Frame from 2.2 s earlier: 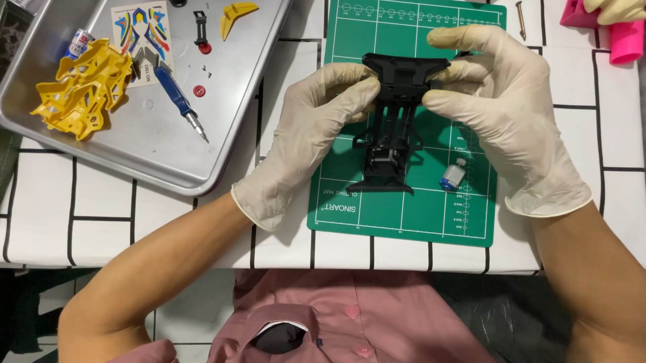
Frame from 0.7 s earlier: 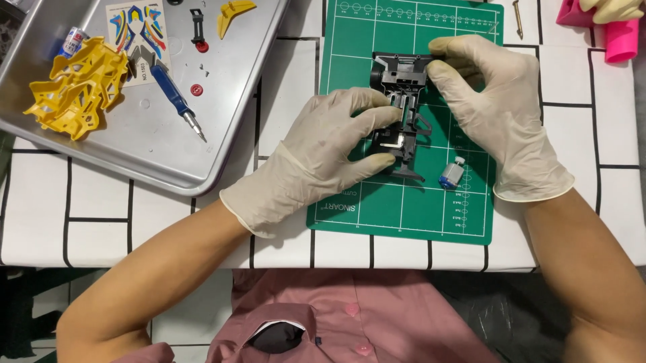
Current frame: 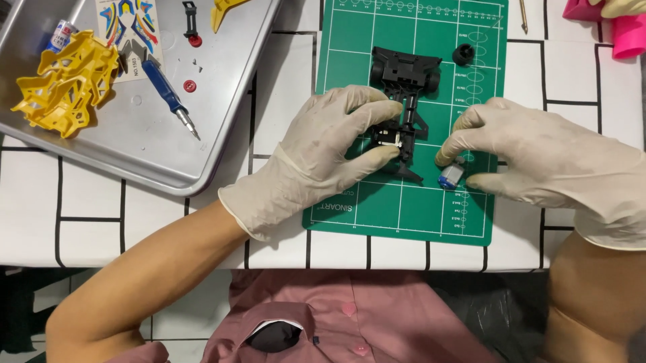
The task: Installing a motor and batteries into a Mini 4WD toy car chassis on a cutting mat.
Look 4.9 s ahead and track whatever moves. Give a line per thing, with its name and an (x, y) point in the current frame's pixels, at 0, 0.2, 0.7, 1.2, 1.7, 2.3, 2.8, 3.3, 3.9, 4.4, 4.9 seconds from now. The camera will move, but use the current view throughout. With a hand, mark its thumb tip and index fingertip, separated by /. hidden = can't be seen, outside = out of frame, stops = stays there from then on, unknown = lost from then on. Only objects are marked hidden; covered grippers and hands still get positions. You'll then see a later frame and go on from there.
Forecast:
small silver motor with blue cap: (451, 175) (451, 173) (421, 152) (406, 154) (403, 137) (401, 137) (400, 132) (398, 134) (390, 139) (388, 142) (392, 146)
left hand: (396, 149)/(397, 108) (386, 125)/(393, 96) (410, 165)/(421, 126) (399, 147)/(409, 132) (396, 142)/(402, 112) (395, 145)/(401, 114) (392, 144)/(395, 111) (391, 144)/(392, 112) (378, 125)/(385, 114) (378, 128)/(381, 119) (391, 136)/(387, 119)
right hand: (474, 188)/(447, 173) (452, 182)/(444, 173) (434, 166)/(423, 151) (423, 156)/(434, 165) (403, 149)/(409, 120) (401, 145)/(410, 125) (399, 145)/(408, 118) (396, 144)/(405, 121) (393, 144)/(392, 133) (394, 149)/(388, 138) (397, 150)/(396, 131)

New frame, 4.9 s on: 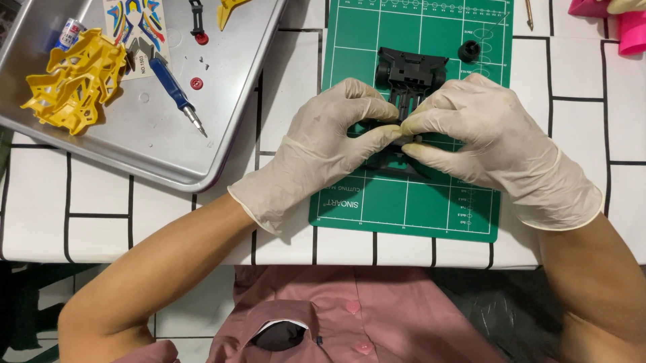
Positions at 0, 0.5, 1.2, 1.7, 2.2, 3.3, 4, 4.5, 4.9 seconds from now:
left hand: (400, 132)/(395, 115) (403, 133)/(393, 125) (400, 132)/(391, 125) (400, 131)/(390, 126) (396, 135)/(388, 124) (396, 127)/(393, 118) (397, 128)/(388, 114) (395, 132)/(392, 122) (397, 139)/(397, 122)
right hand: (405, 146)/(404, 127) (399, 144)/(407, 140) (398, 147)/(406, 142) (399, 144)/(406, 140) (400, 142)/(398, 136) (396, 136)/(405, 122) (399, 136)/(412, 130) (402, 136)/(402, 126) (400, 134)/(402, 127)

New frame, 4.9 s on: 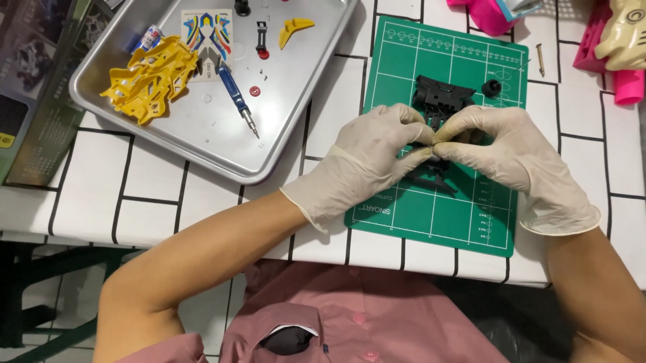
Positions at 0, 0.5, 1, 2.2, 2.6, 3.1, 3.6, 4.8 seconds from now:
left hand: (433, 154)/(433, 140) (431, 152)/(423, 141) (432, 149)/(421, 143) (435, 152)/(420, 147) (431, 147)/(417, 144) (434, 150)/(417, 143) (419, 149)/(409, 155) (412, 156)/(414, 152)
right hand: (434, 151)/(435, 145) (430, 154)/(429, 137) (428, 156)/(432, 147) (426, 157)/(433, 153) (426, 156)/(433, 153) (433, 157)/(432, 146) (421, 157)/(424, 148) (420, 156)/(425, 155)

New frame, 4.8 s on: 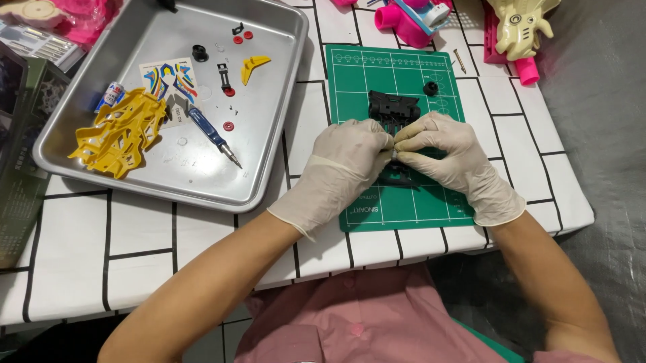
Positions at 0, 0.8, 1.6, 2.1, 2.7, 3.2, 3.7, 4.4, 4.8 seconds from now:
black toy car chassis: (395, 138) (398, 135) (408, 122) (408, 122) (408, 122) (408, 122) (408, 122) (412, 119) (414, 119)
small silver motor with blue cap: hidden (398, 150) (406, 141) (400, 144) (405, 138) (409, 140) (409, 140) (415, 138) hidden
black wheel with metal axle: (431, 89) (431, 89) (431, 89) (431, 89) (431, 89) (431, 89) (431, 89) (431, 94) (428, 153)
left hand: (386, 156)/(387, 152) (377, 154)/(389, 138) (342, 136)/(347, 118) (345, 138)/(352, 118) (338, 141)/(363, 119) (365, 127)/(362, 120) (377, 124)/(387, 102) (413, 142)/(417, 127) (414, 143)/(429, 124)
right hand: (394, 154)/(398, 151) (399, 153)/(398, 143) (413, 134)/(415, 133) (405, 147)/(402, 142) (407, 139)/(408, 136) (420, 123)/(422, 119) (476, 65)/(480, 45) (438, 90)/(434, 80) (454, 152)/(440, 140)

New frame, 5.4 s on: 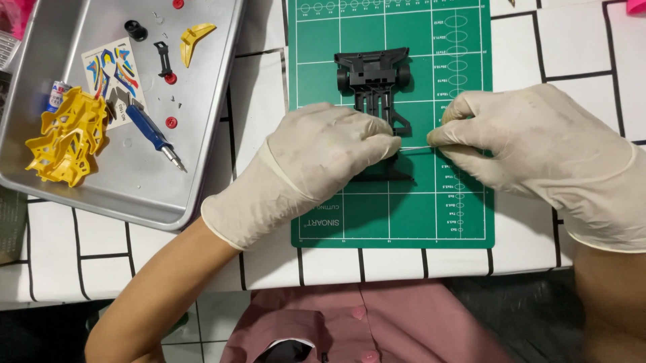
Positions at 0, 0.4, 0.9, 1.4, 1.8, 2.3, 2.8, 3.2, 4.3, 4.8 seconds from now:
black toy car chassis: (376, 113) (375, 110) (372, 110) (372, 112) (369, 112) (367, 107) (362, 104) stops
black wheel with metal axle: (421, 148) (418, 149) (409, 149) (406, 149) (402, 150) (399, 146) (386, 142) (382, 140) stops
left hand: (376, 148)/(387, 144) (390, 146)/(398, 144) (386, 152)/(389, 143) (374, 184)/(380, 141) (369, 178)/(373, 144) (369, 173)/(370, 140) (368, 171)/(367, 138) (369, 168)/(369, 139) (366, 162)/(366, 142) (367, 169)/(369, 138)
right hand: (450, 149)/(432, 136) (440, 155)/(431, 143) (433, 151)/(423, 144) (430, 148)/(419, 144) (429, 148)/(412, 143) (425, 145)/(410, 142) (410, 148)/(393, 136) (412, 126)/(399, 134) (419, 124)/(386, 133) (418, 126)/(385, 137)

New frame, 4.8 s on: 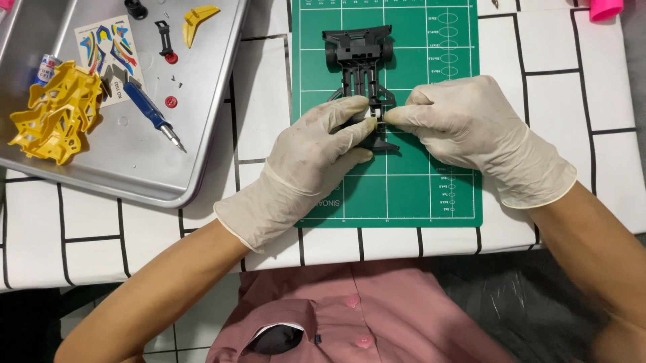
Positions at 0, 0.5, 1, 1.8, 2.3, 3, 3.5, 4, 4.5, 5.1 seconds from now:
black toy car chassis: (362, 91) (357, 87) (346, 75) (350, 84) (349, 87) (348, 87) (350, 87) (346, 83) (343, 83) (339, 84)
small silver motor with blue cap: hidden (355, 110) (345, 114) (350, 124) (347, 125) stops
black wheel with metal axle: (384, 122) (379, 118) (375, 120) (382, 131) stops
left hand: (369, 150)/(374, 118) (360, 129)/(331, 80) (365, 128)/(329, 60) (372, 140)/(362, 94) (370, 141)/(361, 100) (372, 141)/(358, 95) (372, 142)/(356, 94) (374, 138)/(356, 98) stops
right hand: (416, 111)/(387, 119) (397, 116)/(385, 111) (410, 105)/(378, 110) (392, 132)/(387, 131) (386, 136)/(382, 133) (381, 135)/(376, 135) (381, 133)/(376, 138) (379, 131)/(378, 134) (395, 127)/(389, 122) (391, 126)/(390, 133)

